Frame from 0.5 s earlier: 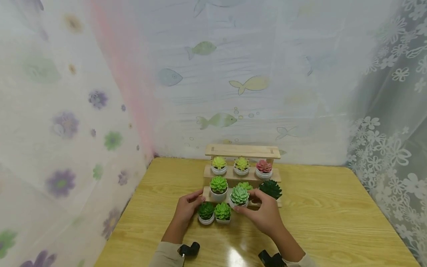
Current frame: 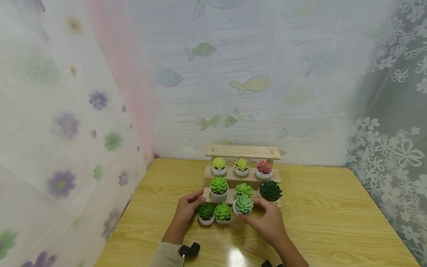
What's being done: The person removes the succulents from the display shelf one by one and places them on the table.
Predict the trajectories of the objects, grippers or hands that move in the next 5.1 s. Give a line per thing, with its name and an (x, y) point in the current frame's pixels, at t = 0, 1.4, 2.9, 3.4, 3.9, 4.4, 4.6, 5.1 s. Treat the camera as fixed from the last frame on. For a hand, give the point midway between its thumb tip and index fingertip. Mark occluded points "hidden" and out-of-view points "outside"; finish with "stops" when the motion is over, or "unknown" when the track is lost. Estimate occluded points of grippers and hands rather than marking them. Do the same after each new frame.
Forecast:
pale blue-green succulent in white pot: (244, 205) (243, 216) stops
right hand: (240, 207) (240, 218) (239, 219) (239, 218) (241, 214) (245, 209) (245, 206) (250, 191)

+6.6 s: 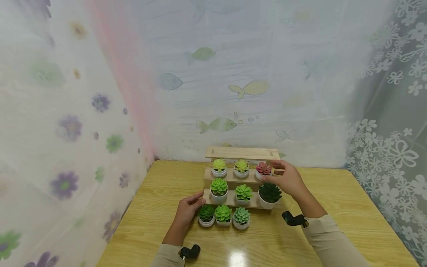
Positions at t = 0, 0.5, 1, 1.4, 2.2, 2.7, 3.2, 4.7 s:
pink succulent in white pot: (264, 171) (264, 171) (264, 171) (264, 170) (261, 168) (261, 166) (262, 173) (263, 204)
right hand: (264, 168) (261, 169) (260, 170) (260, 172) (257, 168) (258, 166) (258, 172) (261, 204)

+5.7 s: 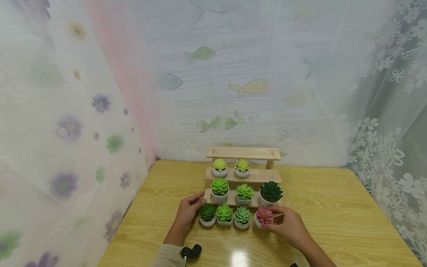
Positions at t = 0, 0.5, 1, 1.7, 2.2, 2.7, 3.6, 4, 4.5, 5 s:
right hand: (261, 218) (260, 218) (260, 220) (261, 220) (261, 219) (261, 220) (265, 214) (263, 208) (256, 193) (253, 180)

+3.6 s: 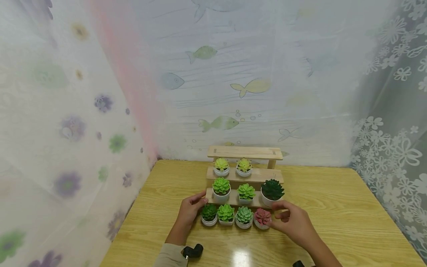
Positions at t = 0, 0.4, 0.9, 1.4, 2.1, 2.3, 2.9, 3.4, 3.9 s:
right hand: (266, 214) (264, 208) (258, 193) (255, 180) (246, 167) stops

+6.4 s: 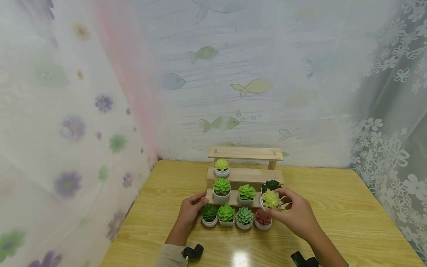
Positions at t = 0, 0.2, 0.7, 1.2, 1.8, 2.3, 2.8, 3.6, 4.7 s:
yellow-green succulent in white pot: (270, 200) (273, 203) (281, 208) (286, 214) (284, 219) (283, 219) (282, 220) (282, 221) (279, 223)
right hand: (266, 199) (269, 202) (277, 206) (283, 212) (281, 217) (280, 219) (280, 220) (279, 219) (274, 198)

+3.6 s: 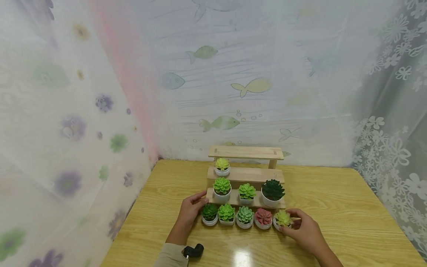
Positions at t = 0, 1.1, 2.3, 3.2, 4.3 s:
right hand: (279, 219) (274, 197) (243, 178) (226, 169) (220, 169)

